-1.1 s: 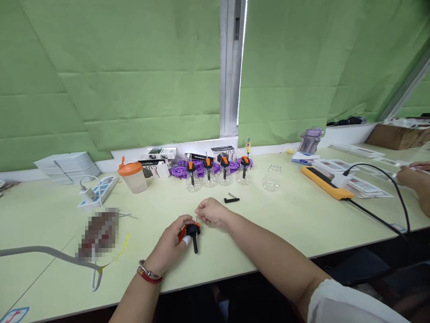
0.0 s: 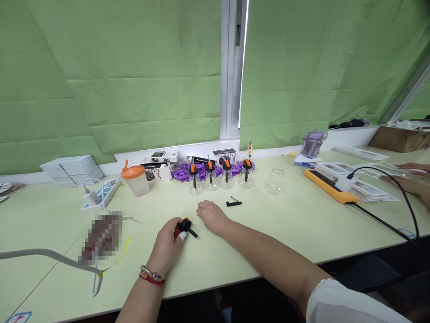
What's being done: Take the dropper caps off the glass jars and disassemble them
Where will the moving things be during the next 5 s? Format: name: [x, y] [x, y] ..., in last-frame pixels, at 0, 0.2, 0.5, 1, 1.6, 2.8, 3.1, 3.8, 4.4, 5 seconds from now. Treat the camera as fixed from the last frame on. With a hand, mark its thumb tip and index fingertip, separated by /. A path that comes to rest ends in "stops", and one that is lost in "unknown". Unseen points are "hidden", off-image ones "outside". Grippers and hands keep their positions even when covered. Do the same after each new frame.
black pump cap with metal spout: [185, 225] [186, 221] [198, 205] [214, 193] [151, 198] [153, 205] stops
orange bent handle: [177, 231] [178, 229] [179, 222] [180, 210] stops
clear glass jar: [195, 185] [195, 185] [195, 185] [195, 185] [195, 185] [191, 192] [195, 240] [194, 251] [192, 248] [189, 244]
black pump cap with orange lever and spout: [193, 170] [193, 170] [193, 170] [193, 170] [193, 170] [191, 171] [189, 206] [192, 213] [191, 212] [188, 211]
black plastic pump tube: [195, 182] [195, 182] [195, 182] [195, 182] [195, 182] [190, 187] [192, 234] [194, 244] [192, 243] [190, 240]
left hand: [183, 232]/[184, 223] [183, 230]/[184, 220] [175, 228]/[179, 222] [177, 208]/[177, 206] [151, 211]/[153, 203] [173, 206]/[164, 188] [201, 219]/[193, 192] [195, 217]/[200, 207] [193, 216]/[200, 207] [189, 214]/[197, 206]
right hand: [200, 215]/[200, 220] [189, 224]/[196, 231] [200, 208]/[203, 215] [216, 197]/[218, 206] [218, 185]/[217, 195] [187, 178]/[186, 166] [200, 202]/[196, 193] [215, 205]/[215, 206] [214, 198]/[217, 206] [213, 201]/[214, 201]

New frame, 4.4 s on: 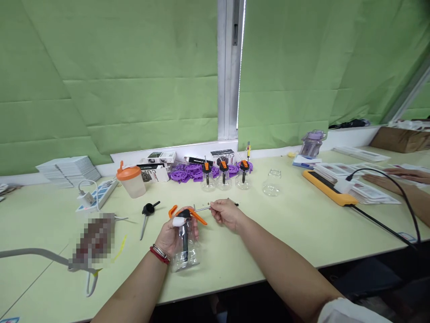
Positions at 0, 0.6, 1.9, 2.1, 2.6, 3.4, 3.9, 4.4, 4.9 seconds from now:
clear glass jar: [185, 252] [183, 248] [185, 222] [200, 224] [206, 229] [205, 232] [213, 233] [261, 204] [265, 189]
black pump cap with orange lever and spout: [185, 215] [182, 214] [162, 208] [177, 211] [181, 225] [182, 226] [187, 226] [178, 221] [181, 221]
black plastic pump tube: [185, 247] [183, 243] [183, 220] [197, 220] [204, 228] [205, 231] [210, 231] [200, 221] [202, 215]
left hand: [186, 219]/[194, 210] [183, 217]/[192, 209] [158, 204]/[165, 200] [174, 208]/[176, 201] [181, 206]/[185, 221] [182, 206]/[187, 221] [184, 210]/[188, 222] [172, 207]/[178, 216] [179, 208]/[182, 216]
right hand: [209, 200]/[212, 208] [208, 204]/[210, 204] [203, 202]/[202, 213] [204, 214]/[204, 216] [207, 243]/[209, 213] [217, 245]/[206, 245] [216, 236]/[218, 209] [259, 217]/[266, 199] [259, 198]/[271, 187]

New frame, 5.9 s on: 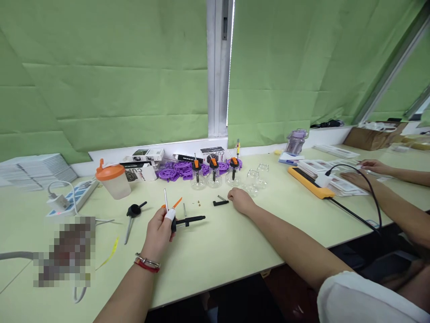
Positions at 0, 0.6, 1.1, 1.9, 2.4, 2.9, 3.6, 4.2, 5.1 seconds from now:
small metal spring: [221, 197] [221, 197] [221, 197] [221, 197] [211, 193] hidden hidden hidden hidden
right hand: [232, 198]/[229, 201] [232, 199]/[227, 200] [228, 204]/[225, 203] [229, 200]/[226, 201] [209, 197]/[208, 195] stops

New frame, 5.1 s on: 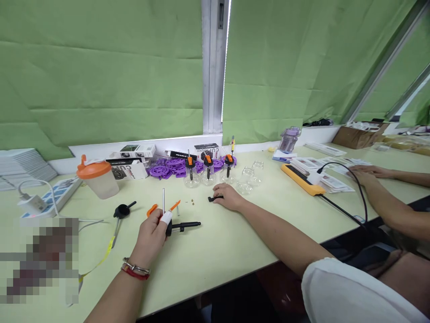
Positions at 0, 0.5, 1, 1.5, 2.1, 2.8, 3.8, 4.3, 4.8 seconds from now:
black plastic pump tube: [191, 224] [191, 225] [189, 225] [190, 226] [191, 227] [191, 227] [189, 227] [192, 221] [197, 215]
small metal spring: hidden hidden hidden hidden [224, 195] [213, 191] [212, 193] stops
left hand: [170, 212]/[169, 223] [171, 212]/[169, 223] [170, 213]/[168, 224] [172, 213]/[169, 224] [173, 214]/[169, 225] [172, 214]/[168, 225] [171, 213]/[167, 225] [166, 211]/[168, 210] [181, 224]/[175, 211]
right hand: [214, 201]/[213, 199] [213, 200]/[217, 190] unknown

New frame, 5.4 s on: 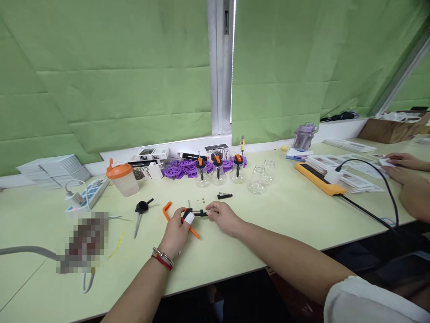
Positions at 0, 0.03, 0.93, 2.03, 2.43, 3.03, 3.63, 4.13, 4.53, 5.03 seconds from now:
black pump cap with orange lever and spout: [187, 216] [187, 216] hidden [186, 213] [186, 213] [185, 212] [184, 213] [188, 223] [197, 217] [193, 218]
black plastic pump tube: [204, 214] [203, 213] [199, 210] [199, 209] [199, 210] [199, 210] [211, 209] [219, 206] [224, 204] [223, 202]
right hand: [208, 213]/[205, 211] [208, 213]/[205, 210] [202, 210]/[199, 208] [202, 209]/[199, 208] [202, 209]/[199, 207] [202, 209]/[201, 206] [213, 210]/[212, 210] [221, 206]/[222, 207] [225, 203]/[227, 204] [224, 206]/[225, 204]

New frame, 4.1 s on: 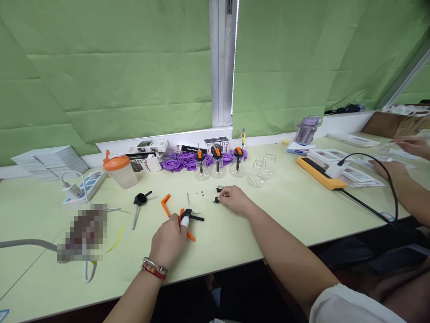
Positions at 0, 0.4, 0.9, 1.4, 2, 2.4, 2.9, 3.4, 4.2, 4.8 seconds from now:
black pump cap with orange lever and spout: [187, 215] [196, 210] [191, 210] [186, 211] stops
small metal spring: hidden [215, 199] [212, 200] [211, 198] [207, 195] [218, 176] [219, 180] [224, 177] [222, 183] [221, 182]
left hand: [186, 218]/[182, 224] [195, 210]/[192, 210] [194, 203]/[203, 198] [167, 212]/[174, 208] [173, 214]/[180, 213] [171, 211]/[179, 208] [173, 211]/[179, 209] [172, 210]/[178, 208] [173, 211]/[179, 209] [161, 209]/[167, 211]
right hand: [219, 199]/[220, 200] [224, 196]/[226, 197] [223, 199]/[224, 197] [218, 197]/[217, 196] [212, 196]/[206, 197] [221, 182]/[214, 177] [219, 184]/[216, 180] [224, 181]/[220, 176] [222, 185]/[220, 185] [218, 183]/[217, 181]

